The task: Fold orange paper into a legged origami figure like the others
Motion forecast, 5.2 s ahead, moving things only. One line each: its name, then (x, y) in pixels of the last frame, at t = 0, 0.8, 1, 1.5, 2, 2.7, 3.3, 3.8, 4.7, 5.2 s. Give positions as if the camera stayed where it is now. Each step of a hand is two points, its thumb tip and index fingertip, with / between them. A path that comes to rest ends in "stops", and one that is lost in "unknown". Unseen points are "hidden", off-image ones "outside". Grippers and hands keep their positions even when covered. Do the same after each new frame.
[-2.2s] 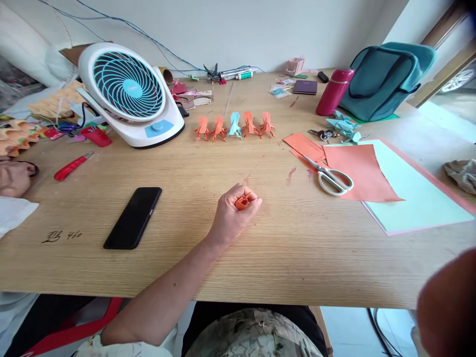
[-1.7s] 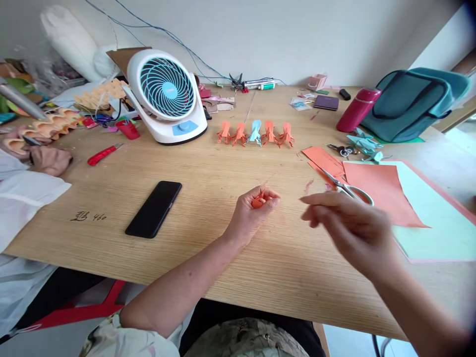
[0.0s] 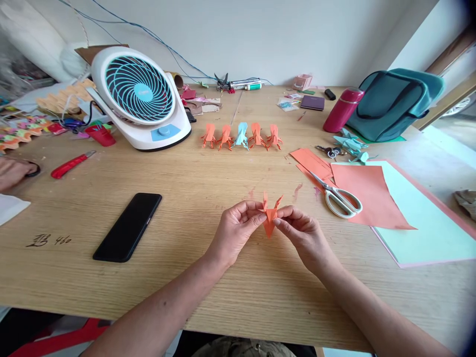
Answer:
left hand: (272, 213)/(267, 209) (274, 220)/(273, 213) (274, 217)/(271, 214) (273, 214)/(269, 217) (278, 221)/(272, 221) (273, 216)/(267, 219) (272, 216)/(265, 226) (274, 218)/(268, 225) (271, 218)/(266, 227) (273, 220)/(267, 230)

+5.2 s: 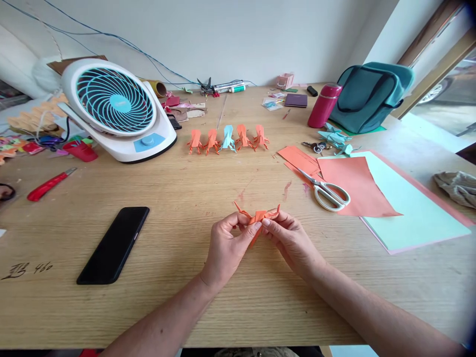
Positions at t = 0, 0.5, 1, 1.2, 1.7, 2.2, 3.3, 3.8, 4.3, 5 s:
orange origami figure: (259, 217) (261, 220) (256, 219) (255, 219) (254, 220) (243, 225) stops
left hand: (262, 222)/(258, 233) (267, 227)/(263, 205) (261, 222)/(267, 215) (261, 222)/(267, 218) (263, 223)/(268, 219) (257, 220)/(263, 216) (260, 223)/(259, 225) stops
right hand: (263, 220)/(262, 222) (265, 221)/(262, 224) (259, 225)/(257, 225) (258, 228)/(261, 227) (255, 230)/(259, 231) (268, 219)/(266, 219) (264, 220)/(264, 223) stops

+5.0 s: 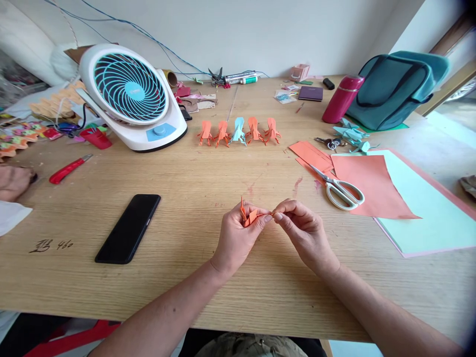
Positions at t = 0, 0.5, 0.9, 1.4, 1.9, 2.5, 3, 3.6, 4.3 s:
orange origami figure: (252, 215) (251, 216) (253, 217) (255, 212) (255, 212) (255, 212) (262, 211) (266, 210) (268, 210)
left hand: (274, 216)/(270, 218) (270, 216)/(269, 221) (276, 216)/(274, 221) (270, 212)/(268, 214) (271, 213)/(268, 215) (271, 213)/(268, 213) (267, 208)/(264, 213) (269, 210)/(261, 211) (272, 211)/(264, 210)
right hand: (275, 213)/(275, 219) (273, 215)/(274, 219) (277, 213)/(277, 219) (278, 211)/(277, 210) (274, 214)/(276, 217) (272, 214)/(274, 215) (278, 208)/(279, 209) (271, 213)/(270, 213) (272, 213)/(269, 213)

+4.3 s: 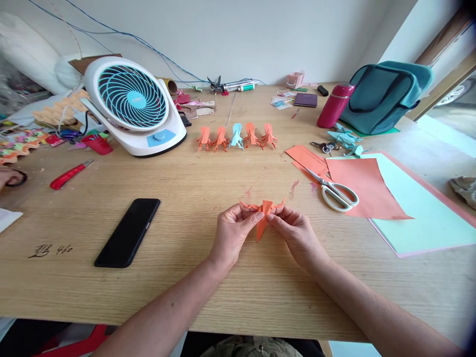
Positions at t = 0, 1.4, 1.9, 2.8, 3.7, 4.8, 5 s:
orange origami figure: (265, 212) (264, 212) (264, 212) (264, 212) (248, 217) (251, 220) (253, 219)
left hand: (269, 213)/(261, 212) (269, 214)/(259, 217) (267, 215)/(259, 217) (268, 215)/(259, 220) (270, 213)/(266, 217) (272, 218)/(269, 223) (271, 218)/(271, 223)
right hand: (268, 215)/(266, 215) (267, 216)/(266, 217) (266, 216)/(267, 217) (266, 217)/(266, 218) (268, 214)/(266, 215) (274, 219)/(273, 223) (275, 219)/(274, 223)

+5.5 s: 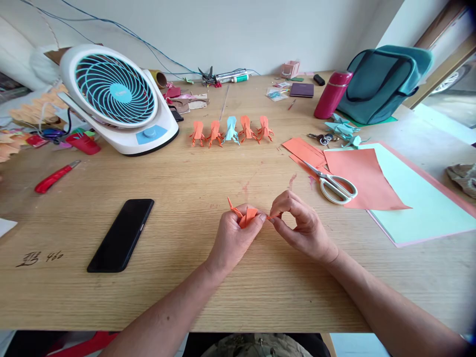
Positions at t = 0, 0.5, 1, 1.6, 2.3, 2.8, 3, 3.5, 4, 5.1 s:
left hand: (265, 214)/(262, 227) (267, 217)/(267, 223) (268, 215)/(266, 224) (265, 218)/(267, 222) (262, 217)/(267, 219) (264, 217)/(269, 218) (266, 217)/(269, 219) (264, 215)/(268, 218) (263, 218)/(271, 219) (263, 219)/(267, 222)
right hand: (273, 218)/(273, 222) (277, 220)/(270, 224) (279, 218)/(270, 223) (278, 217)/(272, 222) (278, 217)/(271, 220) (277, 217)/(270, 220) (277, 217)/(271, 221) (273, 214)/(271, 214) (274, 218)/(271, 209) (276, 219)/(275, 209)

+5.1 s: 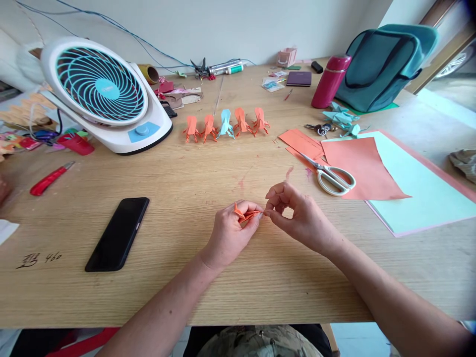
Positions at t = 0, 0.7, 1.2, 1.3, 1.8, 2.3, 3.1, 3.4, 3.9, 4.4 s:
orange origami figure: (247, 215) (247, 215) (244, 214) (245, 215) (247, 218) (243, 213) (241, 215) (242, 216) (239, 208) (236, 207)
right hand: (270, 213)/(269, 203) (267, 212)/(265, 217) (266, 212)/(264, 217) (266, 212)/(265, 219) (267, 215)/(266, 220) (266, 211)/(267, 206) (265, 213)/(266, 211) (267, 214)/(271, 213) (267, 209)/(265, 205) (265, 211)/(264, 215)

